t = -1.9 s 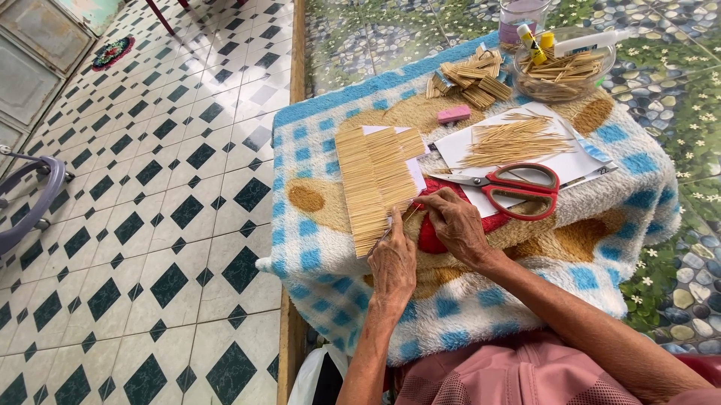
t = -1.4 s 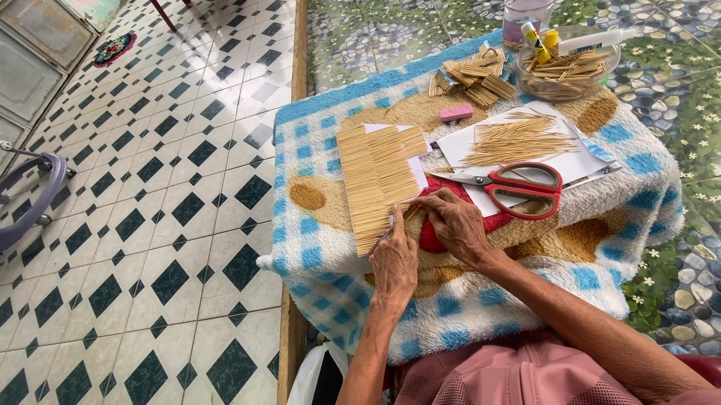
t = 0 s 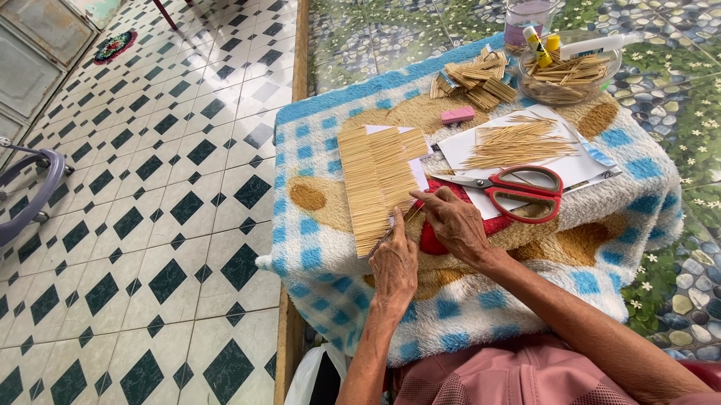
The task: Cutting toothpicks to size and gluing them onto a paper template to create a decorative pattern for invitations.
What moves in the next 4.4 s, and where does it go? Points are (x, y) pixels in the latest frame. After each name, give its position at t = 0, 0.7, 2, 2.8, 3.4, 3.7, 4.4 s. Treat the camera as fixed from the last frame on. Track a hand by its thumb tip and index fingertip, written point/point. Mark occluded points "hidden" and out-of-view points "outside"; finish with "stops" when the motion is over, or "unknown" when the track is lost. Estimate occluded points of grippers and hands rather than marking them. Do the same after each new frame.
right hand: (428, 207)/(414, 192) (428, 208)/(412, 196) (425, 206)/(413, 201) (425, 209)/(410, 201) (424, 214)/(399, 203) stops

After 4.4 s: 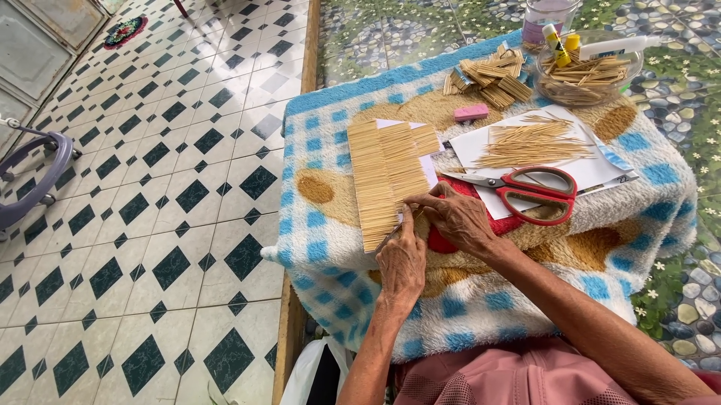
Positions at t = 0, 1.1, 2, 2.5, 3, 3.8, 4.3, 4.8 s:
thin wooden toothpick: (413, 207) (415, 208) (415, 209) (415, 205) (418, 190) (413, 199) (419, 198) (420, 197)
right hand: (428, 208)/(409, 197) (427, 211)/(408, 196) (427, 213)/(407, 195) (426, 211)/(409, 191) (428, 201)/(420, 185) (428, 197)/(422, 194) (436, 192)/(432, 192) (435, 192)/(432, 193)

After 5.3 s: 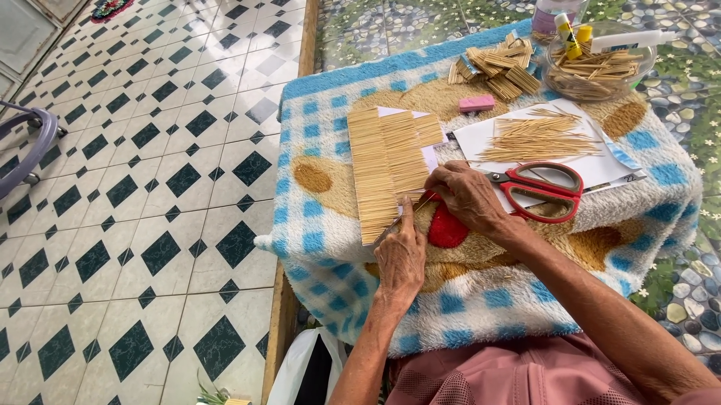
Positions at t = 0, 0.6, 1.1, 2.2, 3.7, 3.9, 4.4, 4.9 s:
right hand: (432, 188)/(430, 187) (426, 188)/(424, 188) (417, 189)/(416, 190) (442, 186)/(437, 183) (427, 190)/(425, 187) (429, 192)/(426, 188) stops

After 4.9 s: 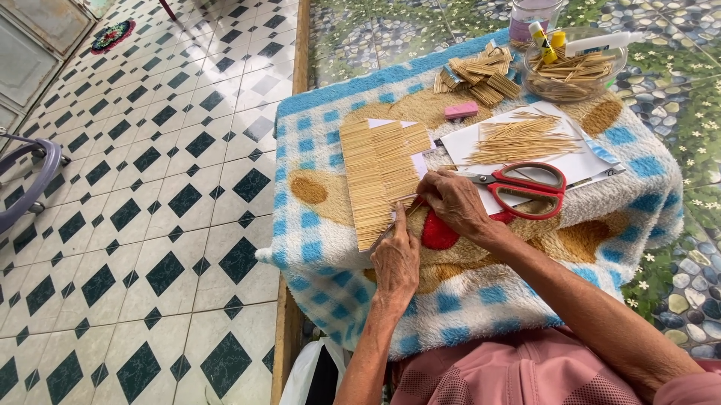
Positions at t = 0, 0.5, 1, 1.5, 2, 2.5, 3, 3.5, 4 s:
right hand: (423, 195)/(420, 191) (430, 193)/(426, 189) (430, 194)/(427, 190) (424, 195)/(421, 190) (435, 188)/(419, 185) (419, 202)/(402, 204) (413, 207)/(401, 204) (413, 199)/(404, 203) (414, 194)/(406, 194)

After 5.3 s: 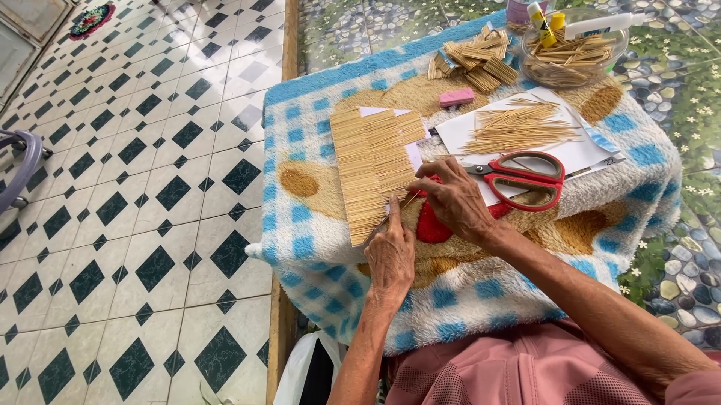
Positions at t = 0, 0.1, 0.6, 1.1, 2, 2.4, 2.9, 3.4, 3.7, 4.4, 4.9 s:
right hand: (429, 190)/(412, 188) (429, 191)/(412, 190) (427, 192)/(410, 193) (427, 197)/(400, 187) (429, 199)/(398, 189) (429, 199)/(399, 189) (428, 201)/(402, 186) (421, 187)/(418, 172) (419, 186)/(417, 172) (425, 192)/(404, 186) (426, 208)/(397, 192)

